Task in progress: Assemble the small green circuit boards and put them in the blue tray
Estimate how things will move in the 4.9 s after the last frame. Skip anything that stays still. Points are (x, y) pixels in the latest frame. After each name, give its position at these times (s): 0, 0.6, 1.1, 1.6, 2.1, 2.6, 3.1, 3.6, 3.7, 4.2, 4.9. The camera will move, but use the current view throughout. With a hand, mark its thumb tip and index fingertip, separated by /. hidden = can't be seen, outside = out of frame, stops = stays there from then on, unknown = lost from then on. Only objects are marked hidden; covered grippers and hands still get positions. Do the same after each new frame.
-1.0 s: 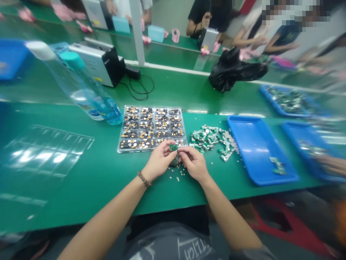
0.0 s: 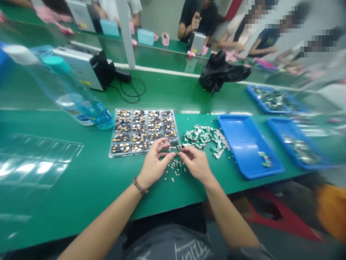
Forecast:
small green circuit board: (175, 145) (262, 158) hidden hidden hidden hidden hidden hidden hidden hidden hidden
small green circuit board: hidden hidden hidden (187, 141) (171, 149) (171, 151) (173, 152) (187, 174) (185, 169) (179, 162) (171, 156)
left hand: (174, 153)/(169, 141) (176, 158)/(177, 149) (168, 149)/(168, 144) (172, 153)/(173, 148) (173, 152)/(170, 143) (173, 156)/(174, 143) (176, 157)/(173, 147) (183, 178)/(190, 169) (182, 174)/(186, 165) (182, 168)/(179, 159) (175, 154)/(173, 146)
right hand: (184, 153)/(183, 149) (262, 160)/(265, 162) (202, 153)/(200, 151) (190, 145)/(189, 144) (173, 159)/(172, 152) (176, 158)/(174, 157) (179, 160)/(178, 155) (165, 144)/(164, 146) (163, 145)/(163, 147) (161, 144)/(161, 145) (179, 154)/(179, 152)

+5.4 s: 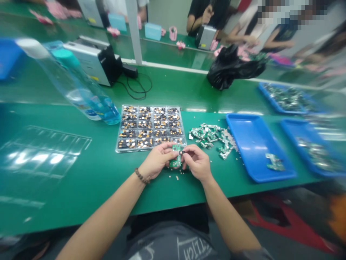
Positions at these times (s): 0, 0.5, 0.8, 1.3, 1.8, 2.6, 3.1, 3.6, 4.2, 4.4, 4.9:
small green circuit board: (177, 155) (175, 154) (175, 152) (197, 145) (271, 163) hidden hidden hidden hidden hidden hidden
small green circuit board: hidden hidden hidden hidden hidden hidden (191, 134) (178, 144) (165, 144) (174, 149) (176, 148)
left hand: (180, 153)/(178, 145) (180, 152)/(179, 144) (180, 153)/(179, 146) (180, 151)/(176, 141) (176, 148)/(175, 142) (155, 135)/(152, 133) (161, 138)/(161, 137) (174, 145)/(174, 139) (174, 147)/(173, 139) (175, 147)/(172, 142) (178, 153)/(175, 147)
right hand: (184, 154)/(184, 152) (181, 155)/(181, 153) (180, 157)/(180, 154) (203, 150)/(201, 149) (274, 165)/(274, 168) (202, 147)/(199, 147) (196, 131)/(196, 130) (186, 146)/(187, 147) (178, 152)/(176, 147) (179, 151)/(173, 150) (183, 150)/(180, 148)

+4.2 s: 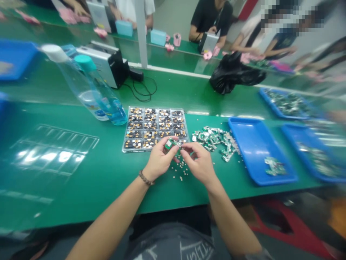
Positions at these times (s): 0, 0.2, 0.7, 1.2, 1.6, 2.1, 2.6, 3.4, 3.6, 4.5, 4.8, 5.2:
small green circuit board: (171, 144) (180, 149) (182, 148) (184, 163) (187, 164) (187, 163) (175, 145) (176, 146) stops
left hand: (180, 147)/(179, 139) (181, 147)/(178, 142) (184, 153)/(181, 147) (189, 167)/(194, 154) (188, 171)/(197, 159) (187, 169)/(194, 159) (180, 147)/(177, 138) (180, 148)/(177, 139) stops
right hand: (184, 152)/(182, 147) (185, 151)/(179, 150) (189, 150)/(186, 148) (191, 142)/(189, 142) (172, 141)/(173, 141) (173, 141)/(172, 142) (184, 145)/(184, 144) (182, 146)/(183, 146) (182, 146)/(183, 146) (183, 149)/(182, 147) (183, 152)/(183, 148) (182, 154)/(183, 150)

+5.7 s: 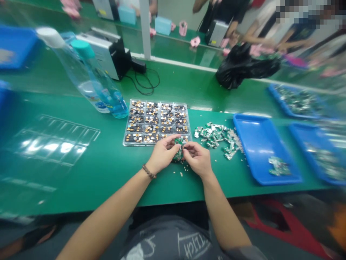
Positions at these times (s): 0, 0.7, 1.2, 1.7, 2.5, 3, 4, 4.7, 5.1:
small green circuit board: (179, 145) (178, 143) (245, 142) (273, 163) hidden hidden hidden hidden hidden
small green circuit board: hidden hidden hidden hidden (198, 133) (195, 143) (189, 147) (198, 174) (194, 164)
left hand: (182, 145)/(182, 136) (183, 146)/(182, 135) (185, 146)/(185, 139) (186, 149)/(187, 143) (173, 136)/(173, 137) (183, 142)/(186, 141) (192, 156)/(185, 153) (197, 182)/(195, 177) (194, 173)/(189, 162)
right hand: (183, 151)/(183, 148) (183, 151)/(183, 144) (246, 151)/(246, 149) (273, 168)/(276, 172) (197, 137)/(197, 130) (195, 149)/(193, 135) (197, 155)/(195, 149) (190, 147)/(187, 146) (171, 135)/(170, 136)

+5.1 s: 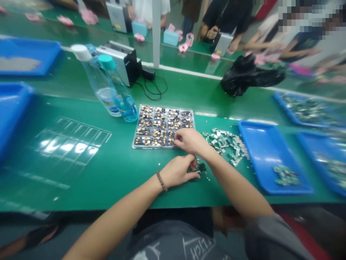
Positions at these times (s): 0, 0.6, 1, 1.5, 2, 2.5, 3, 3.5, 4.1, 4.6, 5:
small green circuit board: (201, 168) (190, 154) (191, 154) (191, 154) (190, 154) (189, 152) (190, 152) (279, 174) hidden hidden hidden
small green circuit board: hidden hidden hidden hidden hidden hidden hidden hidden hidden (216, 143) (220, 132)
left hand: (201, 177)/(196, 166) (195, 153)/(193, 144) (195, 154)/(193, 146) (197, 153)/(195, 146) (196, 153)/(194, 147) (197, 154)/(193, 152) (194, 150)/(193, 145) (199, 161)/(201, 154) (193, 155)/(195, 153) (196, 159)/(199, 157) (193, 154)/(194, 152)
right hand: (178, 139)/(177, 140) (200, 151)/(199, 149) (197, 151)/(195, 150) (198, 151)/(195, 150) (197, 151)/(194, 151) (196, 153)/(193, 152) (196, 157)/(194, 153) (279, 174)/(280, 175) (213, 147)/(214, 142) (214, 146)/(213, 143) (222, 138)/(219, 137)

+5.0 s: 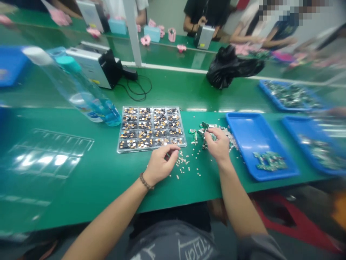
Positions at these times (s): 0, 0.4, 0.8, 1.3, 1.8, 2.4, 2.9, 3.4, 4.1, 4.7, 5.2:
small green circuit board: (205, 127) (177, 147) (179, 150) (182, 155) (182, 152) (184, 157) (185, 176) (178, 160) (172, 144) stops
left hand: (178, 153)/(180, 151) (180, 151)/(180, 141) (184, 155)/(183, 159) (186, 158)/(186, 148) (184, 157)/(182, 151) (184, 163)/(187, 150) (181, 182)/(191, 171) unknown
right hand: (207, 133)/(204, 133) (180, 155)/(177, 151) (182, 149)/(182, 151) (185, 163)/(183, 162) (178, 164)/(176, 169) (176, 144)/(172, 144) (157, 143)/(157, 144) (161, 141)/(158, 141) (181, 150)/(180, 146) (180, 151)/(177, 147) (179, 151)/(176, 148)

